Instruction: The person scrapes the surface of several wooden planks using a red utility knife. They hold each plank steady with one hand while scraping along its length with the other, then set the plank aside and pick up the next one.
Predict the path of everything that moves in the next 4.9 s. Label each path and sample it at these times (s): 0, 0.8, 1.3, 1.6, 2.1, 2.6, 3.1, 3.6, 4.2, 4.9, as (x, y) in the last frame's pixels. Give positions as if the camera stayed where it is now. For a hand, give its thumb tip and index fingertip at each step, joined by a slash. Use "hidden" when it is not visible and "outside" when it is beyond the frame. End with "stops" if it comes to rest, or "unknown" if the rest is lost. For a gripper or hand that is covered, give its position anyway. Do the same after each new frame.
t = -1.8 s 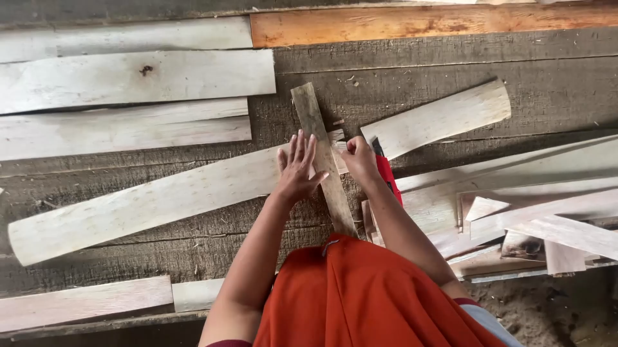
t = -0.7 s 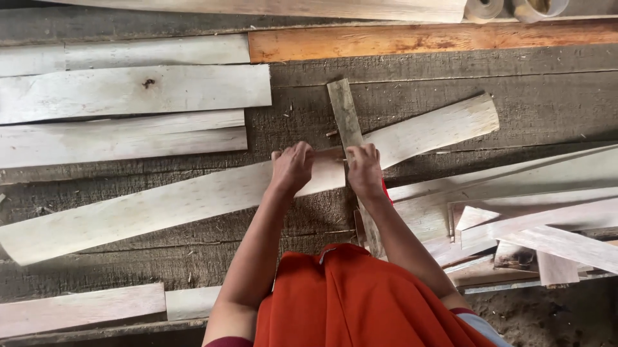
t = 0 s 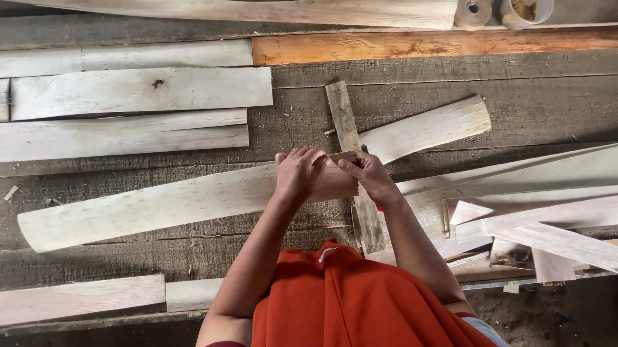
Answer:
long pale speckled veneer strip: (188, 200) (186, 221) (192, 212) (190, 204) (190, 197) (196, 194) (196, 192) (199, 191) (196, 190) (194, 186)
left hand: (324, 162)/(324, 159) (331, 179)/(331, 176) (332, 173)/(330, 171) (338, 161)/(337, 155) (335, 164)/(334, 160) (337, 162)/(331, 158) (338, 156)/(332, 154) (342, 176)/(333, 162) (339, 171)/(332, 161) (347, 191)/(343, 192)
right hand: (337, 161)/(337, 160) (346, 185)/(349, 186) (350, 174)/(353, 177) (350, 164)/(358, 166) (352, 163)/(350, 170) (357, 164)/(352, 175) (348, 161)/(342, 164) (339, 179)/(351, 182) (351, 177)/(353, 171) (349, 175)/(353, 175)

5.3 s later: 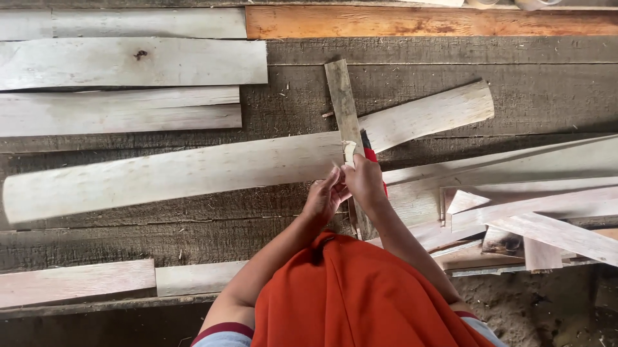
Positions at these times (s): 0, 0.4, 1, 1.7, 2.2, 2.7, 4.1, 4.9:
long pale speckled veneer strip: (180, 173) (175, 181) (173, 182) (175, 184) (178, 180) (161, 180) (154, 179) (154, 179)
red utility knife: (373, 162) (373, 162) (373, 162) (373, 162) (373, 162) (370, 164) (327, 186) (328, 194)
small veneer offcut: (350, 153) (348, 155) hidden hidden hidden (346, 171) stops
left hand: (336, 170)/(346, 173) (330, 164)/(341, 170) (329, 168)/(340, 168) (326, 149)/(326, 151) (329, 133)/(318, 136) (307, 130)/(299, 132) (313, 153)/(306, 129) (312, 151)/(305, 129)
right hand: (340, 169)/(348, 171) (346, 172)/(350, 177) (332, 141)/(336, 148) (336, 148)/(341, 155) (345, 131)/(339, 142) (361, 161)/(370, 149) (317, 168)/(323, 164) (314, 181)/(322, 176)

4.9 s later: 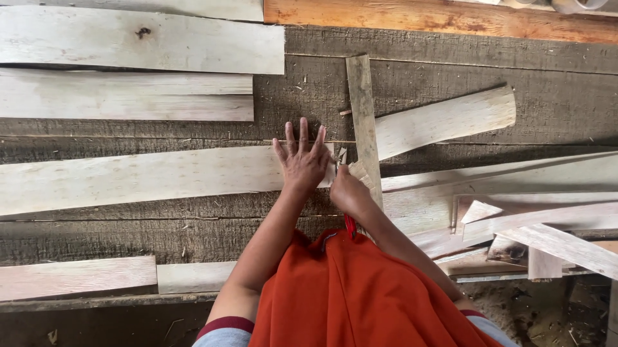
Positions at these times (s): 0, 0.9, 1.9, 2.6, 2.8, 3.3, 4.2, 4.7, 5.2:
long pale speckled veneer strip: (162, 174) (162, 174) (144, 193) (189, 180) (201, 161) (180, 160) (180, 160) (180, 160) (189, 156)
red utility knife: (348, 202) (348, 225) (382, 189) stops
white veneer strip with dark knot: (132, 40) (132, 40) (132, 40) (132, 40) (132, 40) (132, 40) (125, 34) (151, 115) (179, 201)
left hand: (330, 152)/(323, 128) (329, 153)/(322, 128) (266, 188)/(263, 189) (235, 194)/(232, 185) (227, 178)/(240, 181) (120, 100)/(128, 96) (108, 54)/(117, 60) (21, 125)/outside (182, 168)/(183, 155)
right hand: (332, 186)/(339, 180) (337, 212)/(342, 197) (301, 177)/(305, 158) (325, 153)/(337, 148) (318, 136)/(325, 124) (192, 89)/(186, 67) (132, 8)/(143, 4) (162, 89)/(169, 85) (212, 170)/(204, 140)

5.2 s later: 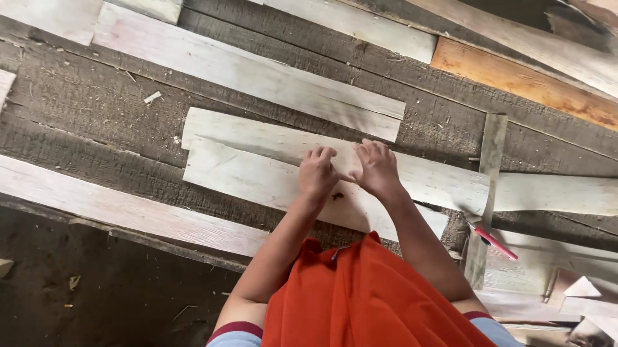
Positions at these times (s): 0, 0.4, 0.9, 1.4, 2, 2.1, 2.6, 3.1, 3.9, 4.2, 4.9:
long pale speckled veneer strip: (338, 157) (355, 149) (365, 71) (345, 51) (354, 60) (354, 60) (354, 60) (354, 60) (338, 51) (335, 50) (335, 47)
red utility knife: (491, 240) (491, 240) (491, 240) (491, 240) (491, 240) (491, 240) (509, 215) (379, 78) (336, 66) (345, 64) (338, 56)
left hand: (327, 165)/(333, 154) (341, 149)/(346, 156) (326, 79)/(328, 83) (321, 66)/(322, 66) (437, 169)/(436, 156) (465, 197)/(465, 184) (485, 236)/(490, 224) (337, 118)/(322, 94) (292, 66)/(267, 40) stops
right hand: (352, 174)/(355, 147) (363, 141)/(364, 138) (373, 71)/(380, 52) (353, 77)/(363, 38) (414, 175)/(419, 166) (440, 197)/(444, 186) (505, 225)/(510, 213) (370, 91)/(380, 78) (327, 71)/(332, 53) (338, 70)/(344, 54) (332, 64)/(337, 47)

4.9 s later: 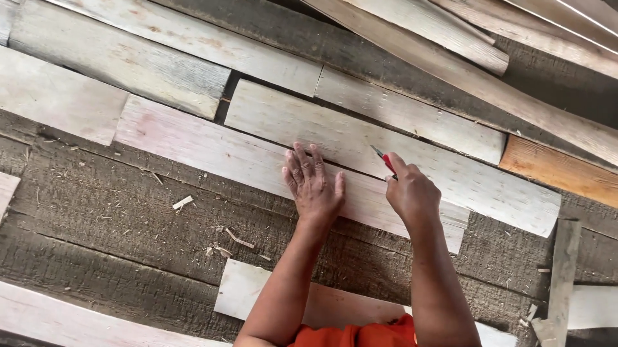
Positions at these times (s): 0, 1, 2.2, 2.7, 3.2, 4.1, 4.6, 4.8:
long pale speckled veneer strip: (391, 157) (387, 153) (378, 152) stops
red utility knife: (397, 172) (384, 162) (366, 152) (378, 160) (437, 187) (436, 182) (429, 178) (431, 177)
left hand: (341, 175)/(312, 145) (340, 171)/(312, 141) (301, 146)/(263, 124) (299, 145)/(263, 123) (373, 171)/(357, 133) (374, 165)/(351, 129) stops
right hand: (389, 179)/(392, 156) (377, 171)/(377, 147) (355, 163)/(363, 136) (368, 170)/(378, 147) (426, 195)/(441, 180) (424, 189)/(440, 175) (415, 187)/(431, 173) (416, 185)/(433, 171)

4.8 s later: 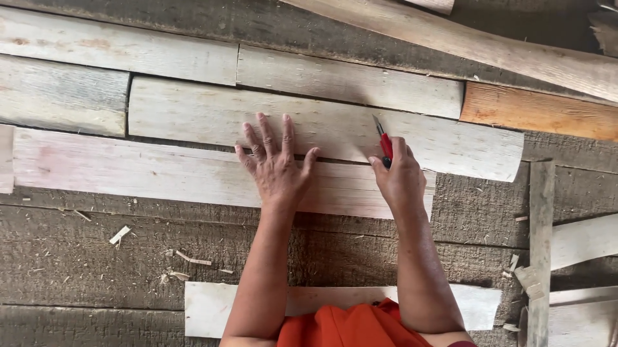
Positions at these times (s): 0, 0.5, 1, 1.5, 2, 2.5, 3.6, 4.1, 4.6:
long pale speckled veneer strip: (326, 129) (323, 130) (332, 138) (332, 138) (332, 138) (332, 138) (332, 134) (341, 133) (346, 138)
red utility knife: (387, 148) (360, 149) (365, 156) (329, 267) (176, 236) (121, 134) (153, 136) (154, 127) (168, 129)
left hand: (318, 151)/(286, 116) (316, 152)/(284, 115) (310, 160)/(278, 126) (293, 276)/(264, 245) (155, 271)/(132, 233) (82, 155)/(51, 121) (93, 127)/(57, 99) (90, 125)/(53, 95) (127, 133)/(115, 98)
right hand: (373, 160)/(389, 141) (350, 158)/(358, 132) (352, 168)/(362, 141) (321, 287)/(325, 253) (163, 249)/(172, 221) (110, 141)/(119, 120) (131, 125)/(131, 110) (146, 140)/(150, 105) (157, 143)/(160, 105)

